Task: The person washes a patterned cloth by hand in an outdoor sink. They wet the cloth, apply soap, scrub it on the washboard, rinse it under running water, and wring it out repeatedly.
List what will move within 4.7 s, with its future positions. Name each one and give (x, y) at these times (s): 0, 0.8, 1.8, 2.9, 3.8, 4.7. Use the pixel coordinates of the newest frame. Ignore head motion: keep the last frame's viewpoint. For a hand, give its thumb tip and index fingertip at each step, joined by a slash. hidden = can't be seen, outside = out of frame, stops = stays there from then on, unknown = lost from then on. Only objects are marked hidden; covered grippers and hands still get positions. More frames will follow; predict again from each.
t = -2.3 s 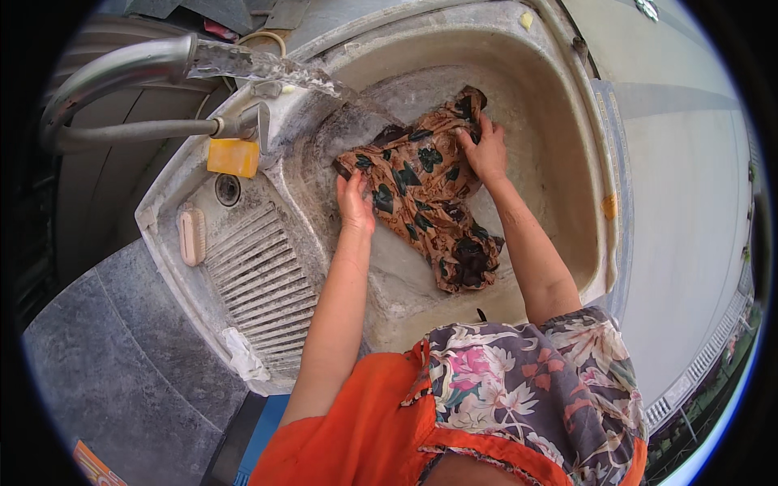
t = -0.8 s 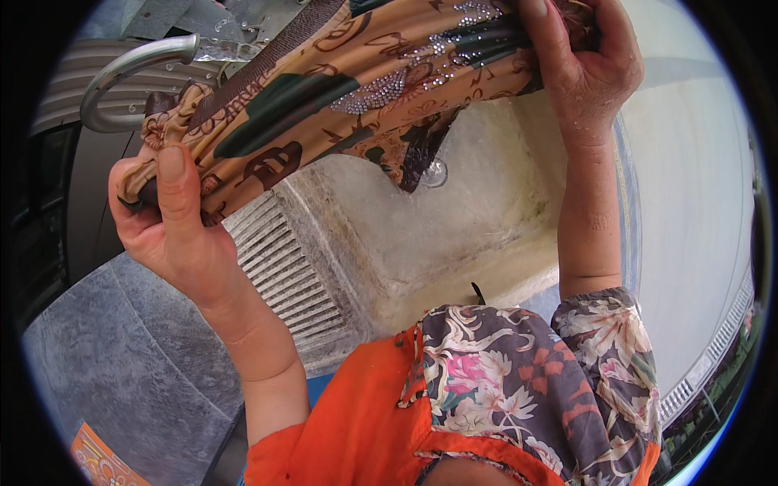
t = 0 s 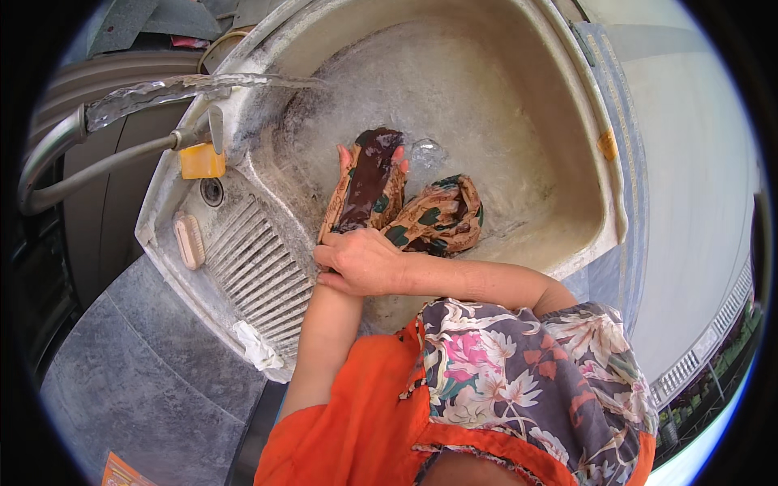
brown patterned cloth: (391, 204) (380, 176) (375, 166) (409, 150) (411, 153) (378, 171)
left hand: (346, 148)/(391, 144) (325, 132)/(355, 119) (344, 160)/(367, 152) (362, 159)/(354, 132) (371, 156)/(371, 145) (511, 122)/(549, 173)
right hand: (327, 271)/(336, 255) (293, 244)/(303, 231) (323, 155)/(337, 154) (459, 45)/(464, 42) (291, 293)/(267, 264) (393, 130)/(391, 118)

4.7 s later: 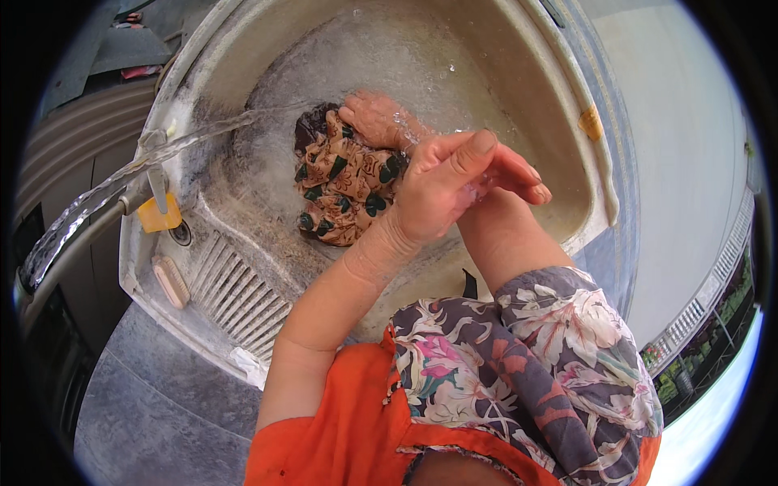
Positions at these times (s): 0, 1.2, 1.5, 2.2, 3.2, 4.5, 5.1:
brown patterned cloth: (344, 176) (340, 173) (279, 175) (354, 211) (367, 165) (361, 149) (360, 178)
left hand: (472, 126)/(526, 182) (296, 139)/(323, 124) (150, 221)/(163, 233) (278, 176)/(325, 152) (304, 134)/(293, 126) (281, 126)/(274, 123) (284, 136)/(306, 125)
right hand: (353, 130)/(350, 117) (322, 75)/(330, 67) (460, 50)/(507, 71) (309, 258)/(307, 235) (363, 73)/(351, 63) (382, 55)/(385, 45) (276, 249)/(290, 235)

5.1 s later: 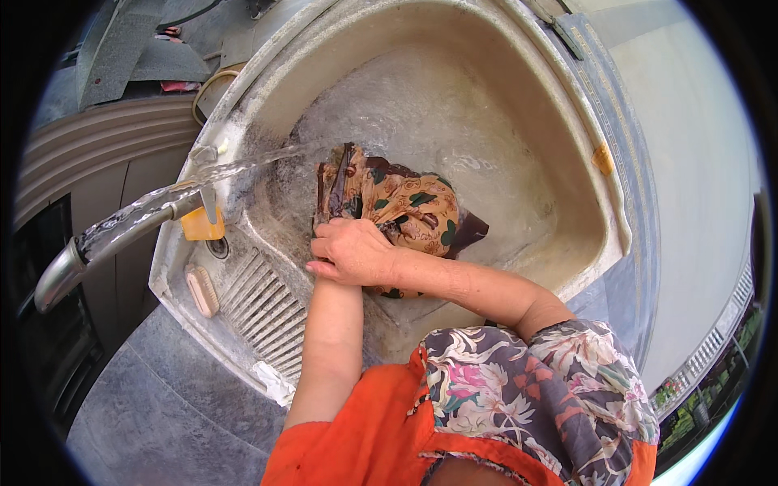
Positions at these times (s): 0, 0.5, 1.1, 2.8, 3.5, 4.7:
brown patterned cloth: (395, 209) (414, 202) (406, 217) (390, 294) (419, 192) (409, 217)
left hand: (326, 165)/(346, 156) (355, 178)/(372, 170) (364, 176)/(374, 166) (252, 348)/(206, 359) (401, 278)/(396, 249) (421, 264)/(370, 206)
right hand: (314, 268)/(328, 256) (330, 239)/(341, 237) (318, 239)/(332, 231) unknown

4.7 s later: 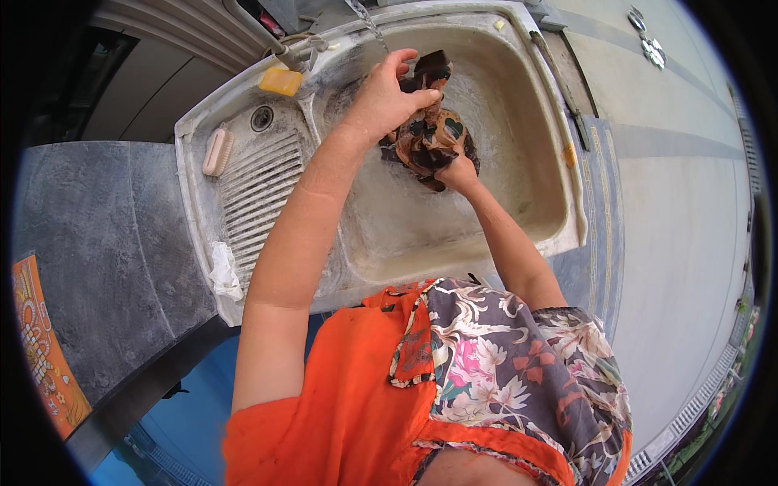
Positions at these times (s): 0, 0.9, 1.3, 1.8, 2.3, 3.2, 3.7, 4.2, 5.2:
brown patterned cloth: (425, 131) (425, 120) (410, 159) (421, 127) (445, 144) (348, 178) (287, 204) (309, 181) (377, 194)
left hand: (436, 94)/(416, 62) (376, 107)/(373, 112) (391, 128)/(425, 140) (380, 130)/(369, 133) (413, 159)/(439, 174) (385, 194)/(355, 139) (313, 204)/(292, 186) (340, 183)/(317, 161) (388, 159)/(399, 165)
right hand: (436, 169)/(447, 146) (481, 136)/(484, 121) (376, 218)/(370, 200) (485, 149)/(484, 130) (467, 148)/(468, 121) (356, 167)/(359, 138) (317, 69)/(315, 53) (331, 105)/(342, 99) (384, 232)/(385, 226)

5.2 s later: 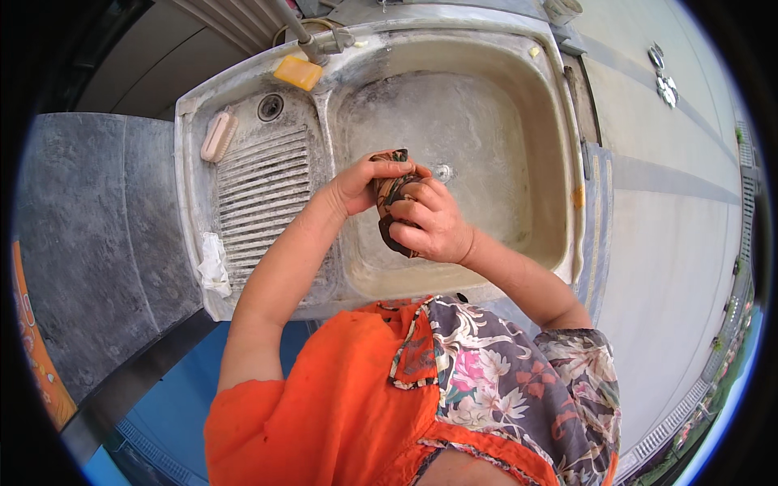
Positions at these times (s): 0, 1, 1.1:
left hand: (408, 165)/(417, 171) (406, 186)/(403, 176) (414, 192)/(409, 180)
right hand: (400, 236)/(404, 231) (374, 269)/(373, 265) (374, 269)/(371, 263)

